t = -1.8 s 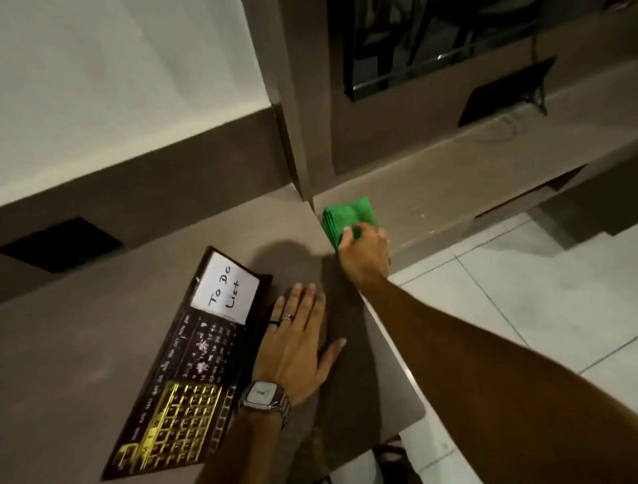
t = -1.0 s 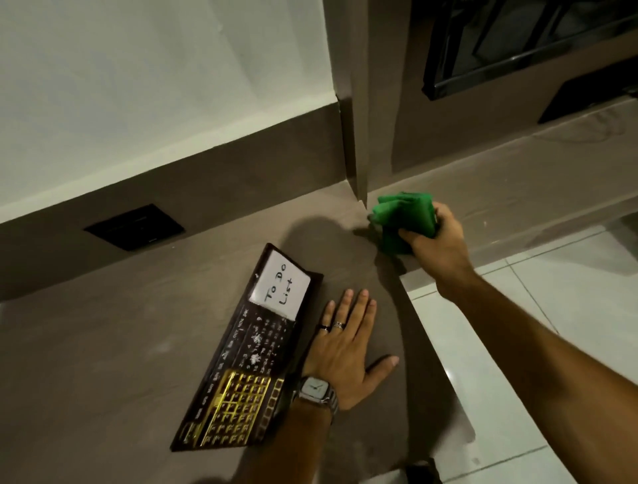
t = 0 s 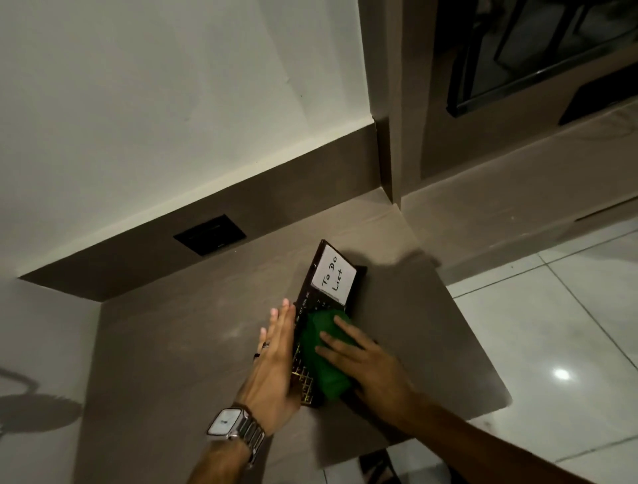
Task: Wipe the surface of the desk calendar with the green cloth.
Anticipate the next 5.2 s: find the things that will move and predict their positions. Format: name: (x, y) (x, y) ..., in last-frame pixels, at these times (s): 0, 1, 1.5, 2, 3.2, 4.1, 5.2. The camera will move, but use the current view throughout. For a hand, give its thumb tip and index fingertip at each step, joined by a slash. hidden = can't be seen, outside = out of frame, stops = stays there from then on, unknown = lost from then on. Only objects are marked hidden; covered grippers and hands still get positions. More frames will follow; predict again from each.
green cloth: (328, 351) (340, 252) (350, 321) (335, 379) (370, 269) (341, 380) (371, 275)
left hand: (302, 388)/(289, 302) (298, 378)/(288, 298) (306, 378)/(287, 299) (299, 375)/(289, 298) (302, 376)/(290, 299) (298, 367)/(290, 296) (302, 370)/(290, 297)
right hand: (343, 377)/(316, 345) (348, 269)/(329, 245) (365, 354)/(336, 308) (336, 426)/(325, 373) (370, 305)/(359, 278) (333, 438)/(319, 393) (370, 308)/(357, 277)

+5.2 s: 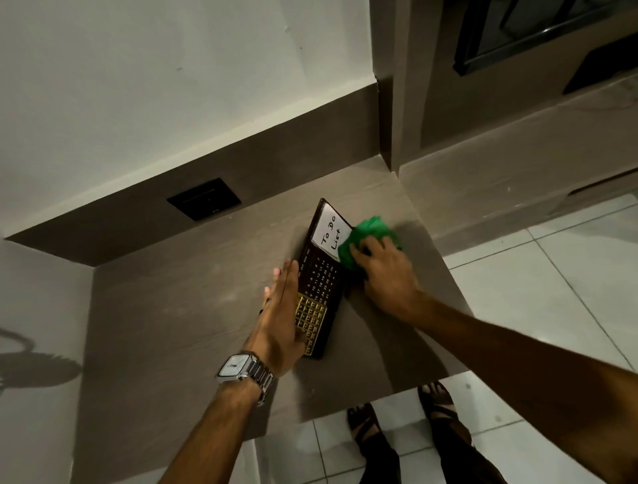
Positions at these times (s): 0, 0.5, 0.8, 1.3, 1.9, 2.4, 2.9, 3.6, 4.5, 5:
green cloth: (367, 240) (383, 229) (344, 316) (330, 261) (326, 230) (329, 225) (307, 275) (319, 279) (357, 250) (338, 319)
left hand: (298, 329)/(287, 259) (299, 333)/(293, 256) (296, 329)/(288, 258) (292, 334)/(280, 272) (293, 333)/(284, 270) (287, 332)/(283, 267) (293, 326)/(285, 284) (302, 346)/(297, 292) (307, 353)/(299, 271) (296, 354)/(284, 276)
right hand: (365, 273)/(353, 242) (382, 250)/(369, 224) (340, 365)/(326, 332) (342, 297)/(338, 253) (345, 263)/(313, 227) (347, 257)/(319, 223) (328, 310)/(294, 278) (337, 317)/(307, 277) (371, 274)/(350, 250) (342, 365)/(321, 333)

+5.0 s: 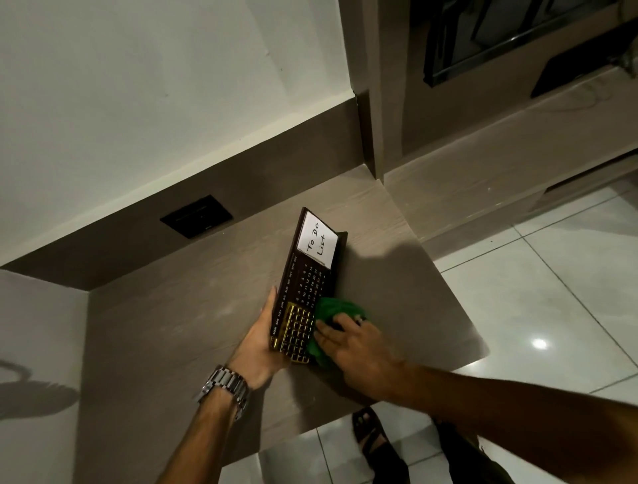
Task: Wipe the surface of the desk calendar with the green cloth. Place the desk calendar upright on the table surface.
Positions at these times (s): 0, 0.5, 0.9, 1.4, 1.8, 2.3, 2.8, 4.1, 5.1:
green cloth: (334, 324) (343, 293) (354, 240) (334, 353) (316, 288) (311, 283) (307, 257) (447, 211) (418, 206)
left hand: (295, 362)/(278, 286) (306, 312)/(285, 297) (281, 292)/(286, 306) (310, 338)/(265, 283) (320, 341)/(286, 263) (310, 351)/(280, 263) (307, 342)/(283, 263) (416, 291)/(381, 245) (393, 274)/(358, 235)
right hand: (340, 370)/(318, 339) (348, 341)/(330, 303) (350, 268)/(338, 234) (347, 383)/(315, 346) (343, 315)/(321, 283) (333, 312)/(301, 278) (329, 277)/(301, 250) (459, 236)/(457, 206) (374, 231)/(354, 207)

